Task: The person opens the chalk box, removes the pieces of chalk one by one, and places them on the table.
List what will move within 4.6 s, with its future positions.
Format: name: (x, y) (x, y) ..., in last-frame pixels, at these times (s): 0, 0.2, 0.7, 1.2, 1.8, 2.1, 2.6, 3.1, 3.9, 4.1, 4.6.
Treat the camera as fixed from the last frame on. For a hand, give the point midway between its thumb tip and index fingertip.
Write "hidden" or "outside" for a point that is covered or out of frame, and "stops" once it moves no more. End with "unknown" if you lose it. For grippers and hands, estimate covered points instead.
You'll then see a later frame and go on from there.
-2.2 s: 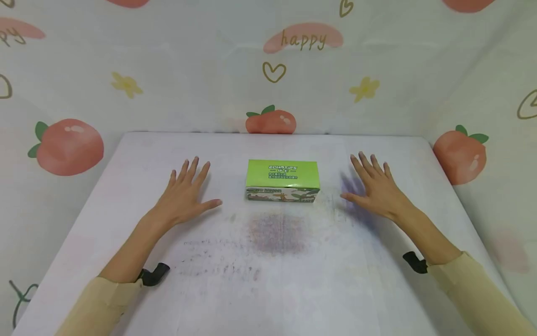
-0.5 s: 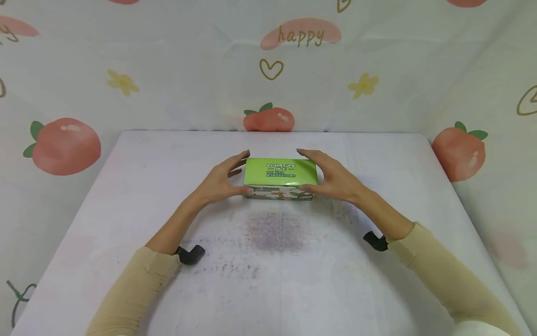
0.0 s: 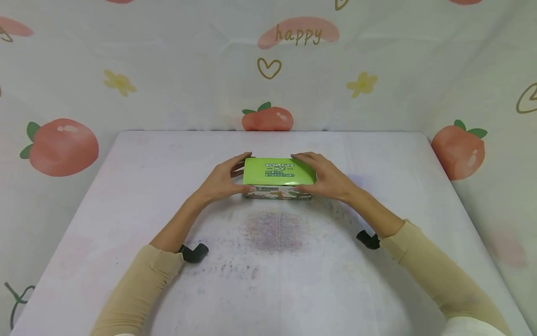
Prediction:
right hand: (290, 173) (290, 173) (290, 173) (290, 173) (291, 170) (293, 168) (296, 165) (307, 162) (320, 157) (318, 153) (315, 151)

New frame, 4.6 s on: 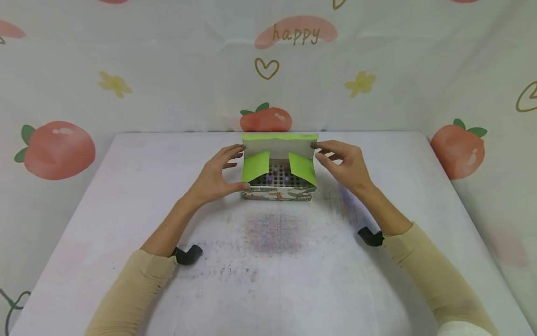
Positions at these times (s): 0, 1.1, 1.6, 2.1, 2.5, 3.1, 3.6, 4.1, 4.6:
left hand: (244, 167) (246, 168) (247, 169) (250, 170) (258, 168) (265, 166) (259, 161) (247, 155) (229, 153)
right hand: (314, 152) (306, 160) (306, 161) (300, 166) (298, 167) (297, 161) (302, 160) (312, 155) (326, 152)

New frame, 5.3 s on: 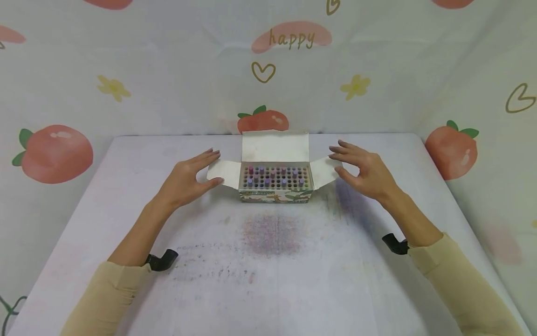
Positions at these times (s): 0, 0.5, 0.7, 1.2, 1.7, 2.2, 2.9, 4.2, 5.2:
purple chalk stick: (301, 182) (301, 182) (301, 182) (301, 182) (301, 182) (301, 182) (302, 180) (305, 171) (289, 188)
left hand: (217, 168) (226, 177) (229, 178) (238, 176) (247, 176) stops
right hand: (332, 162) (326, 173) (323, 175) (315, 177) (303, 181) (299, 184) (298, 183) (305, 163) (289, 176)

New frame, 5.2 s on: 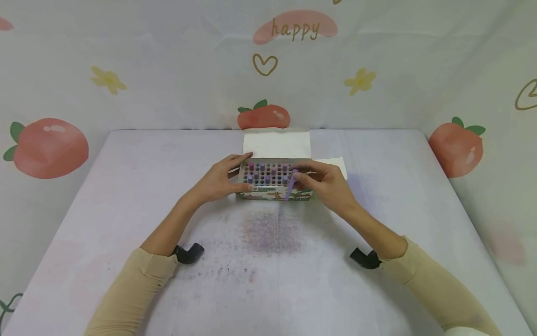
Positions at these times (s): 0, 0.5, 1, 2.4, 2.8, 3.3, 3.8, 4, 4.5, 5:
purple chalk stick: (291, 186) (277, 203) (265, 221) (248, 231) stops
right hand: (291, 174) (278, 188) (264, 204) (258, 215) (263, 204) (277, 187) (291, 174) (294, 170) (298, 169) (293, 173)

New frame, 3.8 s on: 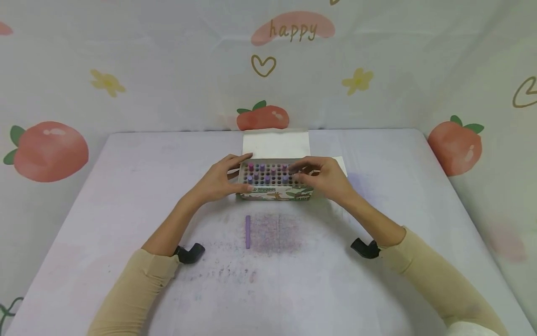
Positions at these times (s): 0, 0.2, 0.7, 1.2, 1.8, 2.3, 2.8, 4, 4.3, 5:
purple chalk stick: (296, 169) (296, 169) (296, 169) (296, 170) (298, 169) (299, 166) (302, 162) (289, 188) (281, 200) (269, 219)
right hand: (290, 174) (293, 170) (297, 169) (293, 173) (293, 173) (298, 164) (301, 155) (283, 179) (276, 188) (264, 208)

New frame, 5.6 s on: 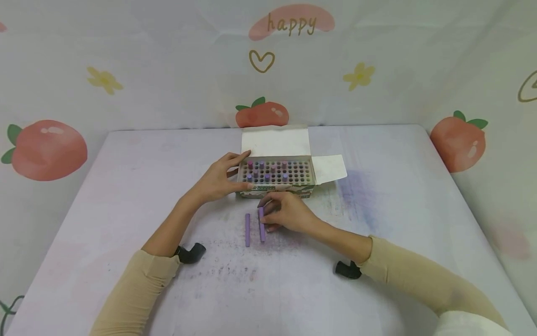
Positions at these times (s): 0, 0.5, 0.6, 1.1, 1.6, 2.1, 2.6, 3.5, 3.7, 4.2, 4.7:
right hand: (257, 216) (257, 219) (257, 220) (256, 217) (262, 206) (272, 193) (281, 177) (283, 178) (283, 180) (282, 180) (282, 174)

